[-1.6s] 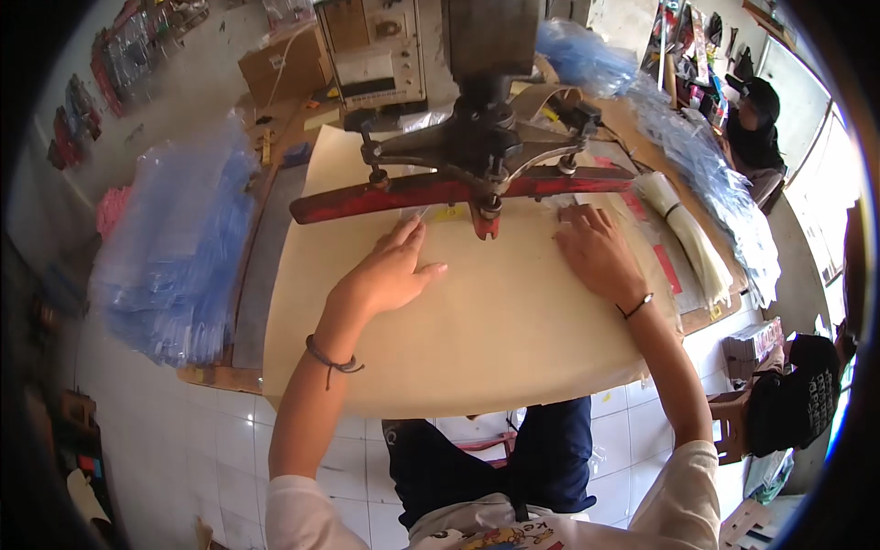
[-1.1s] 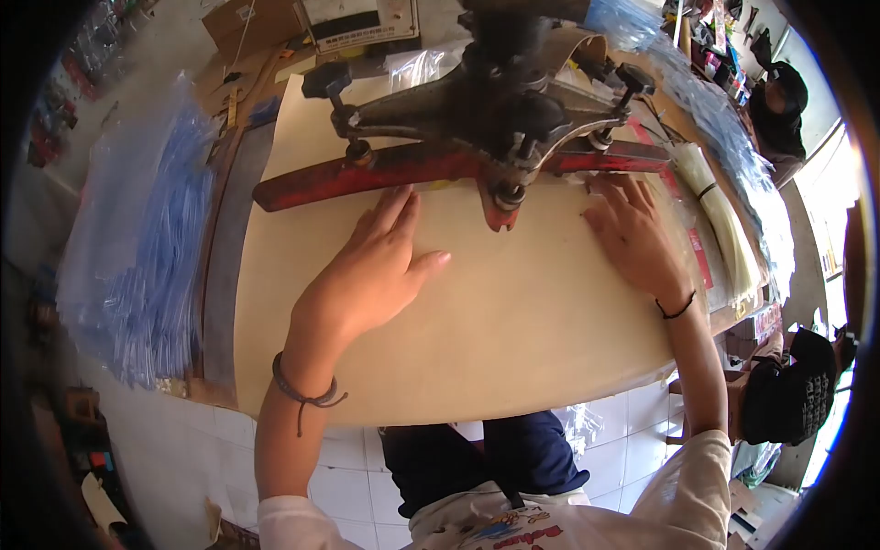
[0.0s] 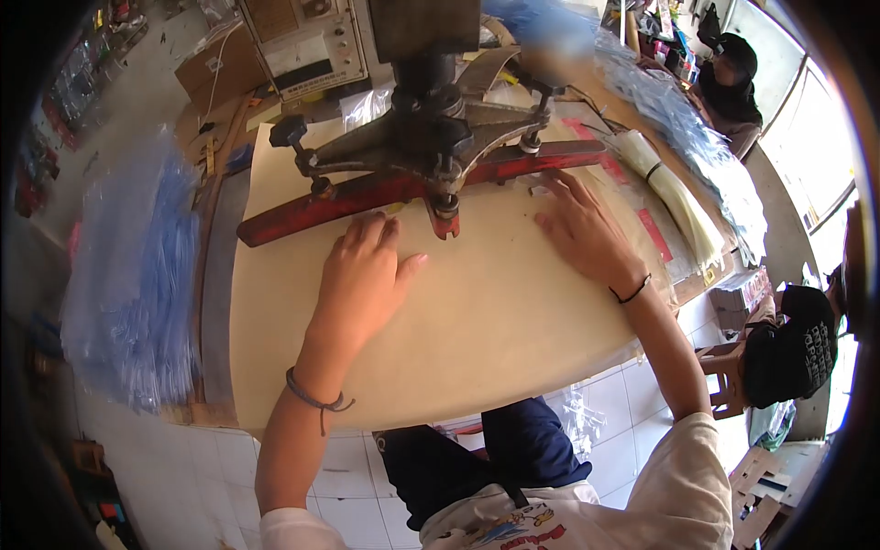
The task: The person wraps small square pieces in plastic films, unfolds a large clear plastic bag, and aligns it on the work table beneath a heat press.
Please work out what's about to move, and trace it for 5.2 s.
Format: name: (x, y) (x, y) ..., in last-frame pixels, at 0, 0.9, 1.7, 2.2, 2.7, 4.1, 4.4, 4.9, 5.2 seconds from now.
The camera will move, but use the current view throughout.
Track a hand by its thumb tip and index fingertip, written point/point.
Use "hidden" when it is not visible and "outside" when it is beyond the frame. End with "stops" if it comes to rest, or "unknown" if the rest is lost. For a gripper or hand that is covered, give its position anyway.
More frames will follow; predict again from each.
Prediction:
left hand: (416, 257)/(392, 221) (417, 257)/(391, 224) (405, 418)/(386, 391) (403, 397)/(390, 387) (403, 398)/(392, 388) (397, 407)/(382, 391) (397, 406)/(382, 392) (401, 401)/(393, 390) (403, 397)/(395, 391)
right hand: (545, 217)/(552, 182) (541, 215)/(551, 179) (589, 339)/(596, 311) (591, 350)/(589, 323) (594, 351)/(587, 324) (583, 350)/(584, 329) (586, 350)/(586, 330) (586, 348)/(587, 332) (653, 274)/(657, 264)

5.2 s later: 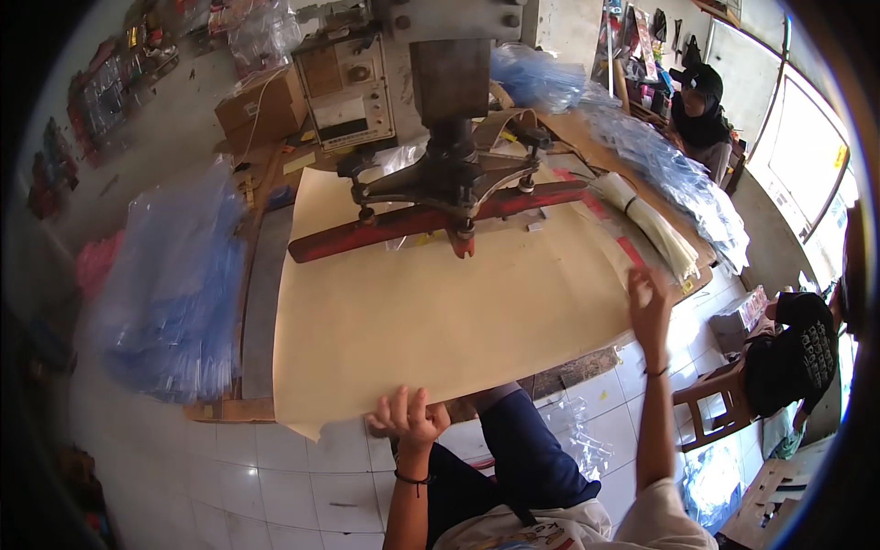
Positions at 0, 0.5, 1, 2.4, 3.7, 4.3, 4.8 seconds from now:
thin translucent white plastic strip: hidden hidden hidden (689, 331) (481, 265) (482, 262) (483, 257)
left hand: (424, 400)/(420, 389) (426, 399)/(424, 390) (424, 404)/(418, 388) (430, 406)/(411, 383) (415, 282)/(424, 272) (424, 261)/(430, 255) (417, 266)/(426, 256)
right hand: (631, 283)/(633, 274) (658, 243)/(664, 234) (671, 238)/(673, 237) (672, 351)/(660, 349) (531, 257)/(525, 254) (524, 250)/(515, 242) (522, 259)/(514, 246)

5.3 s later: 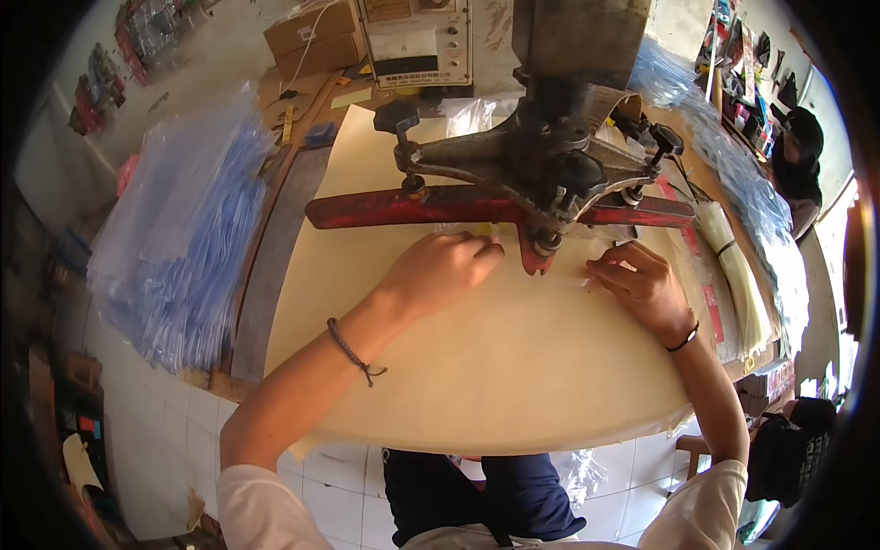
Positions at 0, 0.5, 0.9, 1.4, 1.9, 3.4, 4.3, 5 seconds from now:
thin translucent white plastic strip: (549, 278) (551, 272) (550, 270) (549, 269) (549, 269) (557, 244) stops
left hand: (477, 260)/(485, 252) (474, 259)/(487, 244) (475, 256)/(488, 243) (478, 258)/(489, 246) (481, 253)/(488, 243) (479, 263)/(492, 231) (477, 268)/(488, 234) (475, 269)/(483, 239)
right hand: (595, 283)/(592, 266) (599, 280)/(592, 267) (601, 285)/(592, 268) (599, 283)/(593, 268) (598, 282)/(594, 268) (609, 280)/(604, 263) (608, 277)/(609, 264) (613, 271)/(611, 264)

